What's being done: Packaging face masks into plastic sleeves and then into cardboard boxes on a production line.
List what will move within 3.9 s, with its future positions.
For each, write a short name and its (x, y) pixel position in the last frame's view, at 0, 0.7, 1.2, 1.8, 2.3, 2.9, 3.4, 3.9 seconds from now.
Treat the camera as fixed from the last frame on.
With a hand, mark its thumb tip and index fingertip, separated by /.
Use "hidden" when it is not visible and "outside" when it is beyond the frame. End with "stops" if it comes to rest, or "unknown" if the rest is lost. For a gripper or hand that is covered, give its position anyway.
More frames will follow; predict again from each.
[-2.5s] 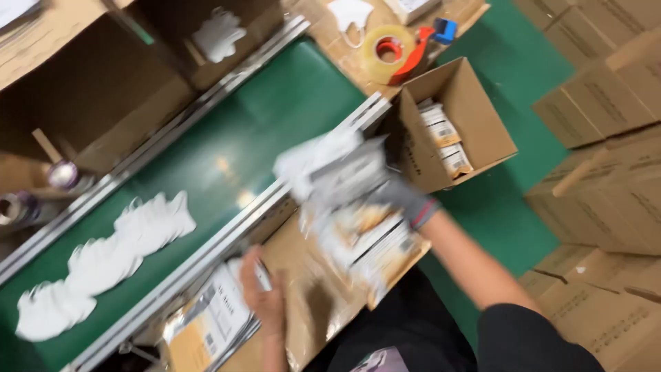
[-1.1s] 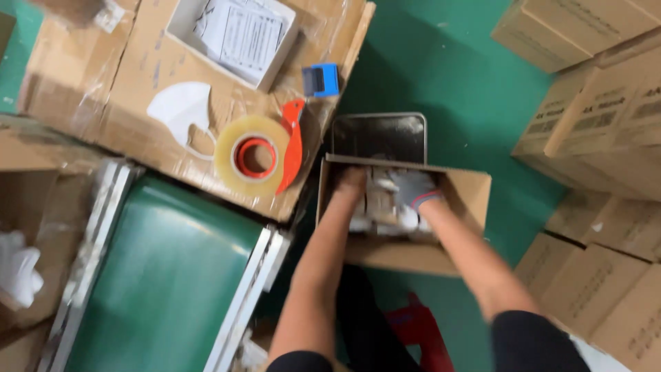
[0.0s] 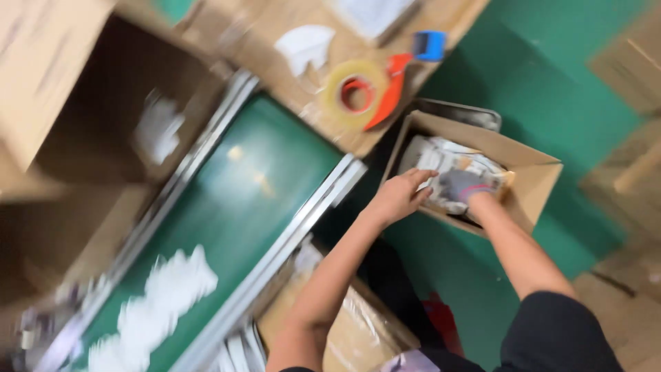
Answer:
bunch of filled mask pouches: (454, 174) (472, 148) stops
stack of white face masks: (160, 300) (198, 249) (172, 286) (175, 254) (173, 254) (162, 294) (167, 309) (149, 332)
left hand: (429, 194)/(434, 178) (239, 320)/(237, 313) (191, 288)/(190, 293) (213, 233)/(180, 240) (185, 261)/(149, 272) (192, 289)/(162, 283) (199, 290)/(141, 303) (270, 319)/(270, 316)
right hand: (444, 193)/(441, 183) (245, 182)/(276, 165) (223, 219)/(234, 197) (245, 190)/(247, 169) (226, 207)/(218, 186) (179, 278)/(160, 255) (205, 269)/(183, 253) (207, 272)/(202, 260)

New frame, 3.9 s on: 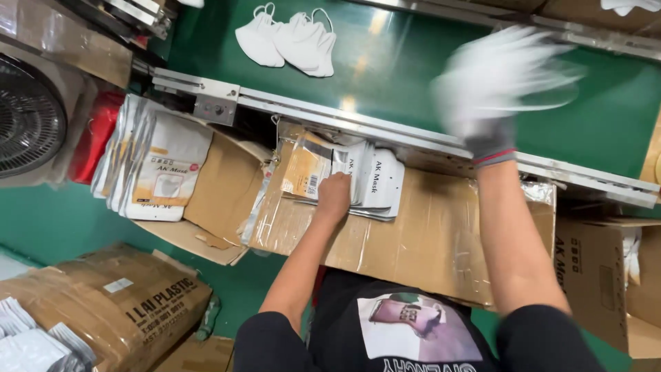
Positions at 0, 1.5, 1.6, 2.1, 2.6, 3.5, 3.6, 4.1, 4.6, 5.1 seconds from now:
white and orange mask pouch: (325, 172) (371, 142) (376, 144) (404, 186) (397, 198) (453, 210) (452, 205) stops
stack of white face masks: (302, 45) (302, 45) (302, 45) (302, 45) (302, 45) (302, 45) (302, 45) (375, 52) (434, 42) (413, 61)
left hand: (351, 183)/(351, 181) (367, 162)/(388, 150) (373, 162)/(390, 149) (389, 192)/(373, 169) (398, 162)/(392, 167) (417, 176)/(412, 165) (401, 149)/(398, 140) (366, 61)/(359, 60) (411, 67)/(399, 42) (392, 89)/(389, 69)
right hand: (456, 101)/(451, 88) (397, 152)/(394, 137) (399, 162)/(398, 138) (415, 177)/(412, 156) (401, 177)/(404, 176) (479, 182)/(495, 183) (477, 178)/(501, 171) (398, 56)/(417, 48) (436, 49)/(443, 39) (414, 64)/(419, 47)

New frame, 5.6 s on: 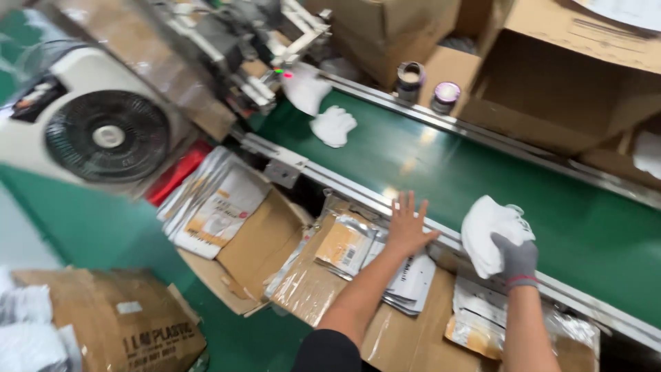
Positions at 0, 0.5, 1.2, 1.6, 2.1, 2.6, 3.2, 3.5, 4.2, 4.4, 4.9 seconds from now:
stack of white face masks: (494, 234) (500, 234) (475, 167) (442, 180) (432, 190) (555, 148) (426, 239) (421, 263) hidden hidden hidden
white and orange mask pouch: (362, 253) (362, 253) (362, 253) (362, 253) (362, 253) (372, 243) (369, 251) (375, 251) (443, 214) (449, 240) (417, 267)
left hand: (439, 233)/(425, 199) (448, 236)/(430, 198) (442, 180)/(438, 165) (438, 196)/(433, 167) (427, 210)/(426, 162) (396, 238)/(394, 236) (395, 256)/(391, 256) (397, 246)/(398, 245) (438, 237)/(455, 238) (428, 266)/(428, 266) (422, 232)/(422, 230)
right hand: (492, 232)/(502, 225) (501, 232)/(509, 224) (478, 172)/(482, 163) (440, 191)/(442, 177) (434, 208)/(445, 173) (494, 190)/(509, 174) (440, 248)/(434, 240) (434, 262)/(436, 252) (449, 231)/(449, 219) (467, 255)/(463, 236) (435, 258)/(446, 260)

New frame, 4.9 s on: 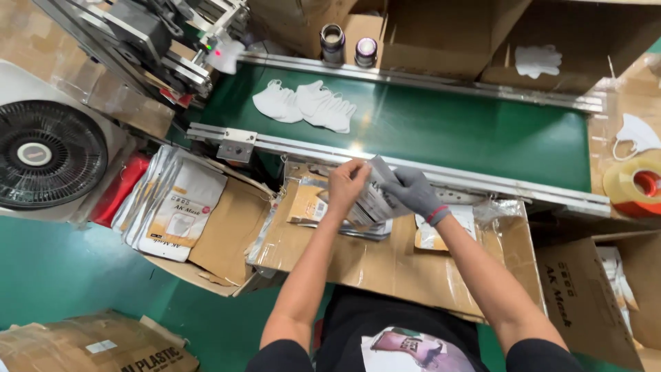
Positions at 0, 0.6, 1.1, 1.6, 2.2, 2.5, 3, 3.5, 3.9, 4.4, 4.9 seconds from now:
white and orange mask pouch: (370, 194) (392, 197) (448, 240) stops
stack of white face masks: (320, 107) (320, 107) (320, 107) (320, 107) (394, 90) (418, 86) (390, 83) (409, 87) (432, 87) (454, 140) (451, 148)
left hand: (367, 166)/(367, 165) (366, 161)/(366, 168) (405, 187)/(402, 178) (409, 166)/(398, 152) (403, 137)/(398, 135) (324, 103)/(317, 102) (363, 123)/(361, 115) (308, 102)/(301, 97) (397, 153)/(380, 136) (380, 172)/(381, 146) (376, 183)/(379, 147)
right hand: (384, 185)/(393, 185) (418, 232)/(414, 229) (463, 237)/(461, 230) (441, 154)/(442, 155) (403, 114)/(405, 117) (426, 116)/(427, 111) (396, 114)/(396, 104) (420, 123)/(422, 113) (436, 128)/(439, 113) (453, 160)/(459, 145) (449, 159)/(455, 148)

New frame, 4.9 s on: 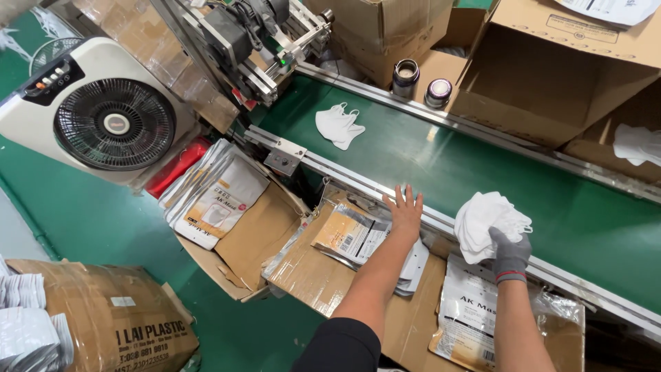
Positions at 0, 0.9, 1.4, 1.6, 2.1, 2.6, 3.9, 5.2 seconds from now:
stack of white face masks: (490, 225) (491, 228) (490, 200) (468, 170) (418, 175) (417, 180) (410, 247) hidden
white and orange mask pouch: (356, 238) (356, 238) (356, 238) (356, 238) (356, 238) (356, 238) (347, 222) (421, 216)
left hand: (406, 227)/(420, 192) (410, 224)/(418, 195) (388, 149)/(368, 134) (429, 160)/(425, 150) (414, 170)/(411, 155) (411, 192)/(415, 156) (368, 226)/(368, 229) (414, 244)/(424, 264)
right hand: (492, 227)/(504, 217) (493, 232)/(506, 220) (494, 196)/(504, 186) (469, 165)/(476, 154) (431, 177)/(432, 170) (420, 187)/(430, 161) (416, 248)/(422, 248) (436, 227)/(434, 211)

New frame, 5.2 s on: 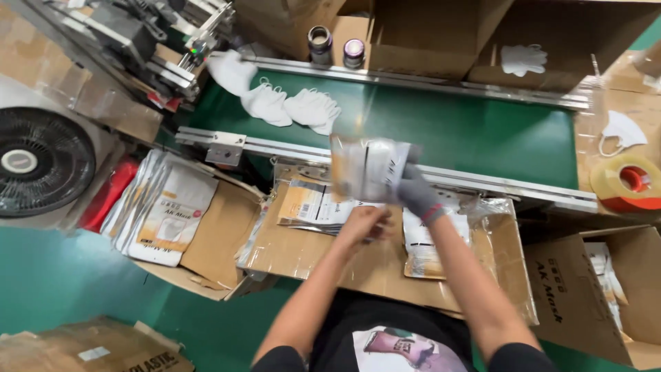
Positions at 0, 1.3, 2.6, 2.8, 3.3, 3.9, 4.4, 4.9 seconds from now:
white and orange mask pouch: (372, 169) (429, 193) (428, 216) stops
stack of white face masks: (310, 110) (310, 110) (380, 78) (385, 75) (392, 87) (411, 104) (430, 145) (431, 149)
left hand: (373, 195)/(387, 210) (381, 170)/(380, 173) (350, 132)/(332, 130) (334, 127)/(327, 125) (321, 116)/(302, 98) (371, 172)/(348, 148) (350, 181)/(349, 147) (353, 185)/(349, 145)
right hand: (388, 174)/(381, 161) (436, 207)/(441, 197) (398, 122)/(400, 116) (398, 119)/(400, 114) (408, 128)/(409, 122) (421, 148)/(422, 138) (428, 160)/(429, 153) (427, 158)/(427, 153)

